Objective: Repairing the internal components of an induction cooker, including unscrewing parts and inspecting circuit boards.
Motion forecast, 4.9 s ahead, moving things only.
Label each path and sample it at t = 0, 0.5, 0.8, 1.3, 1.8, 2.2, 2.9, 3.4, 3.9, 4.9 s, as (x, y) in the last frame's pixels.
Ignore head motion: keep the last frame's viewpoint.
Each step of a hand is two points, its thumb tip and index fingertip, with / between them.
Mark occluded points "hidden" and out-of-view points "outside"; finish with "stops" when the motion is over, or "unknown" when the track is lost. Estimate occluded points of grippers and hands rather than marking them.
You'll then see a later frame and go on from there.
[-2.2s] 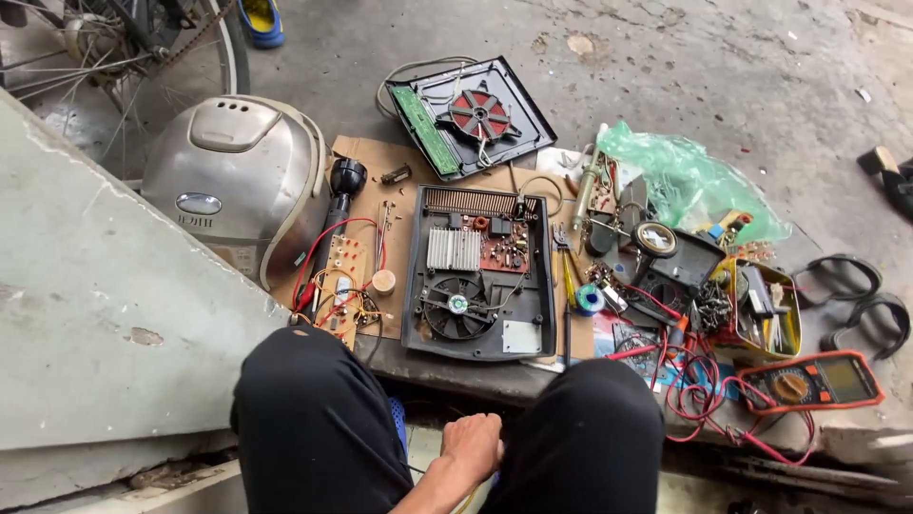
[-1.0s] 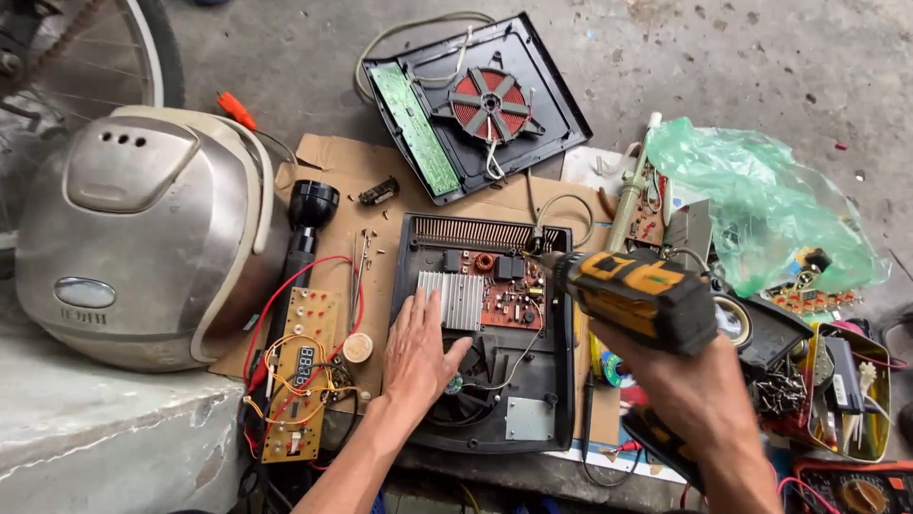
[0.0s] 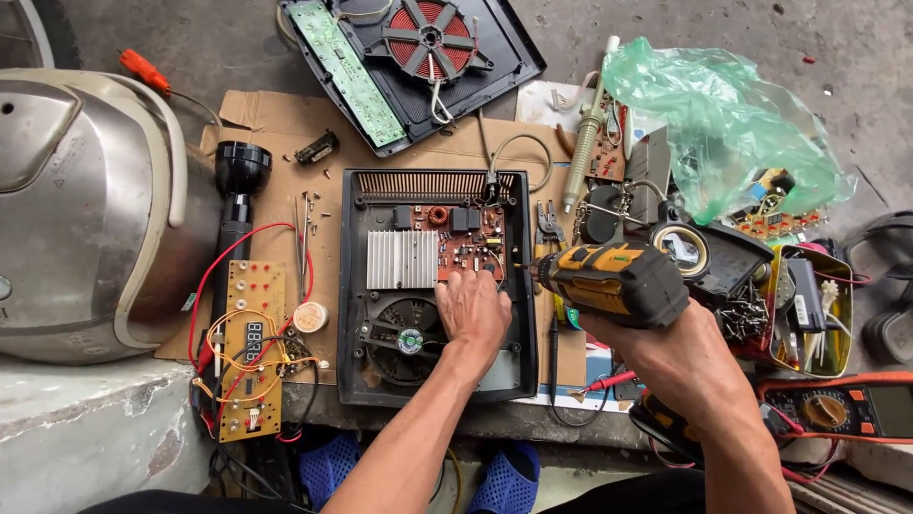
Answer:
yellow and black cordless drill: (616, 293) (604, 295) (592, 297) (591, 293) (575, 273) (581, 270) (596, 271) (593, 225) (586, 217) (577, 172)
left hand: (500, 294)/(488, 294) (477, 293)/(479, 290) (472, 290)/(474, 273) (465, 295)/(482, 273) (484, 287)/(499, 260) (498, 281)/(511, 275) (502, 281)/(499, 279) (502, 284)/(497, 285) (501, 282)/(496, 283) (478, 231)/(477, 228)
right hand: (591, 329)/(601, 297) (582, 338)/(593, 315) (574, 334)/(585, 309) (569, 330)/(579, 300) (543, 308)/(559, 273) (541, 308)/(565, 268) (576, 312)/(588, 285) (559, 256)/(570, 242) (555, 250)/(566, 247) (551, 218)/(564, 191)

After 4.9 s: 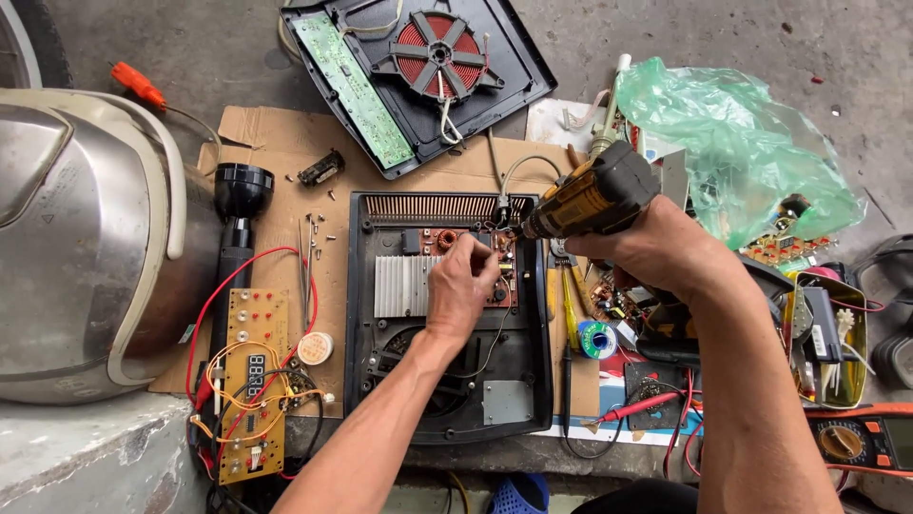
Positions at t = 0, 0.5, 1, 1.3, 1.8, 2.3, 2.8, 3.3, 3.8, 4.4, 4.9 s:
yellow and black cordless drill: (596, 203) (589, 206) (599, 208) (595, 208) (587, 210) (579, 213) (636, 239) (713, 235) (780, 255) (792, 277) (788, 282)
left hand: (488, 255)/(488, 252) (492, 248)/(498, 239) (494, 248)/(498, 237) (495, 249)/(498, 234) (494, 250)/(496, 237) (497, 250)/(499, 236) (498, 246)/(502, 238) (495, 229)/(492, 234) (492, 236)/(488, 243) (489, 249)/(490, 250) (499, 253)/(499, 258)
right hand: (570, 251)/(581, 220) (555, 256)/(576, 225) (555, 255)/(582, 230) (552, 254)/(579, 231) (552, 253)/(575, 230) (538, 249)/(560, 225) (580, 264)/(609, 263) (661, 268)/(671, 249) (712, 271)/(724, 246) (716, 285)/(741, 250) (718, 291)/(743, 263)

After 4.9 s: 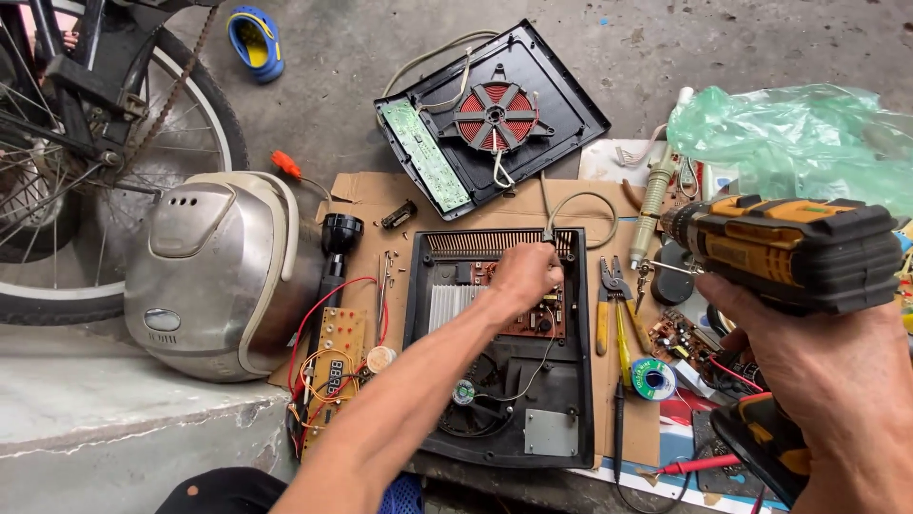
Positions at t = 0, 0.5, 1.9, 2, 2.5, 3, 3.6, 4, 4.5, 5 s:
yellow and black cordless drill: (785, 268) (735, 257) (528, 252) (517, 250) (513, 245) (507, 247) (503, 248) (490, 229) (487, 235) (483, 228)
left hand: (545, 271)/(546, 277) (434, 266)/(438, 272) (464, 343)/(447, 287) (463, 333)/(443, 283) (465, 326)/(434, 288) (465, 327)/(439, 292) (468, 327)/(443, 294) (470, 325)/(446, 292) (470, 298)/(457, 270) (494, 274)/(496, 262)
right hand: (707, 281)/(741, 255) (667, 281)/(700, 243) (492, 289)/(518, 277) (481, 282)/(512, 281) (474, 279)/(511, 278) (470, 277)/(506, 275) (464, 278)/(501, 278) (463, 267)/(491, 265) (457, 262)/(491, 259) (447, 262)/(485, 244)

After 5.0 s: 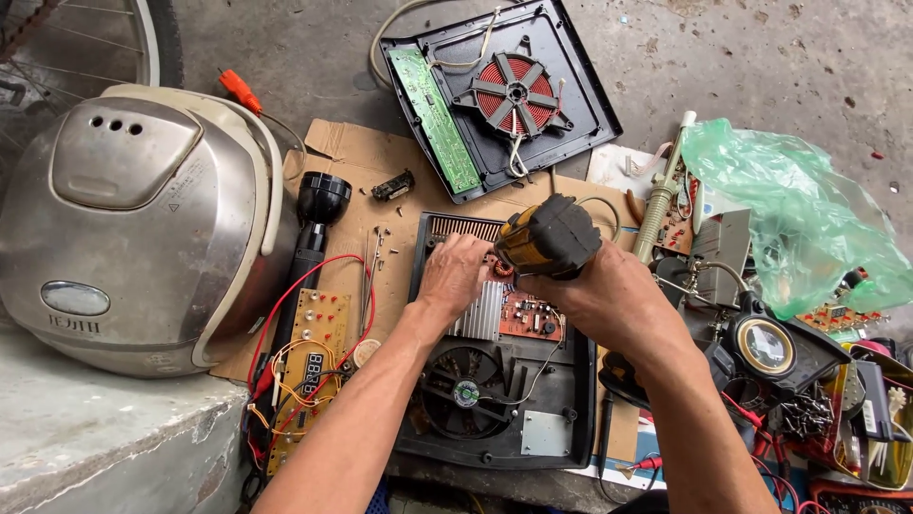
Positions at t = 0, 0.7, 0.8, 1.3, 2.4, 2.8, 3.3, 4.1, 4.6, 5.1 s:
yellow and black cordless drill: (549, 243) (622, 270) (642, 283) (842, 377) outside outside (583, 389) (528, 348) (487, 332) (487, 332)
left hand: (482, 269)/(486, 256) (449, 246)/(449, 246) (443, 251)/(444, 254) (442, 249)/(452, 242) (440, 332)/(468, 264) (438, 334)/(465, 265) (448, 334)/(448, 269) (455, 330)/(451, 271) (457, 326)/(452, 269) (450, 330)/(458, 299)
right hand: (507, 277)/(539, 258) (568, 303)/(589, 300) (598, 319)/(611, 289) (763, 399)/(773, 359) outside (857, 453)/(886, 382) (534, 431)/(552, 423) (481, 393)/(511, 370) (478, 381)/(508, 331) (481, 385)/(509, 328)

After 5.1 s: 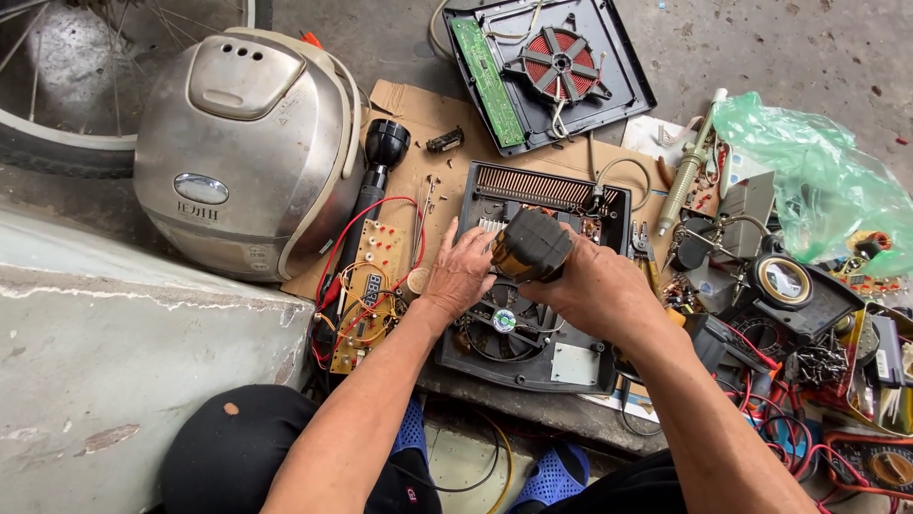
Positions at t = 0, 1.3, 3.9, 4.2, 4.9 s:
yellow and black cordless drill: (532, 248) (803, 305) hidden hidden hidden
main circuit board with heatsink: (504, 221) (504, 221) (504, 221) (504, 221) (540, 242)
left hand: (489, 278)/(499, 248) (479, 205)/(474, 207) (484, 258)/(477, 227) (490, 269)/(494, 211) (489, 271)/(503, 214)
right hand: (526, 289)/(550, 250) (747, 335)/(762, 315) outside (740, 332)/(752, 303) (599, 280)/(606, 262)

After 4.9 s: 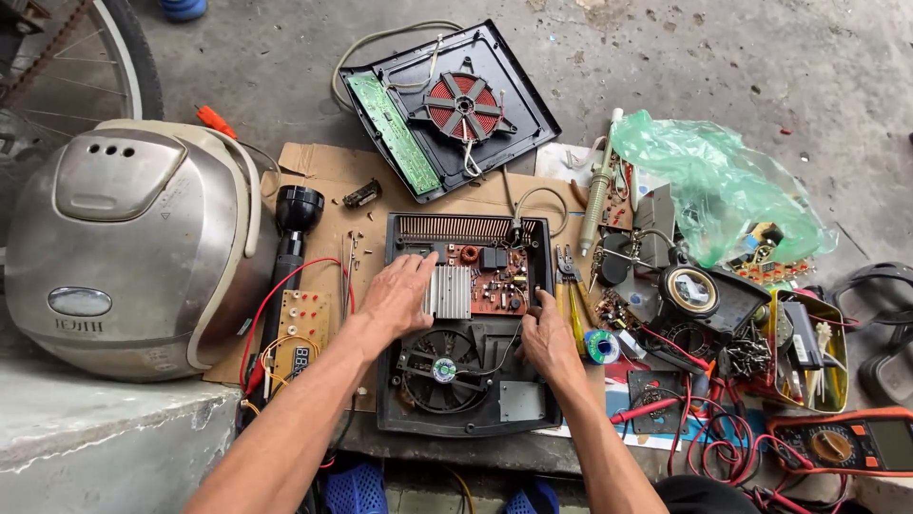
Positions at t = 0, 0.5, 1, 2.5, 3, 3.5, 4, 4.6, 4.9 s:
main circuit board with heatsink: (469, 283) (475, 278) (470, 265) (461, 284) (462, 282) (466, 287) (476, 235) (470, 211) (465, 211)
left hand: (424, 320)/(429, 260) (431, 313)/(432, 253) (436, 289)/(428, 241) (429, 324)/(440, 268) (431, 322)/(438, 267) (435, 316)/(438, 256) (450, 217)/(429, 221) (422, 168)/(402, 204) (408, 178)/(380, 196)
right hand: (527, 315)/(534, 293) (546, 296)/(549, 286) (550, 282)/(553, 277) (515, 293)/(516, 292) (537, 306)/(536, 307) (597, 344)/(624, 311) (587, 310)/(602, 283) (575, 313)/(591, 286) (575, 307)/(591, 278)

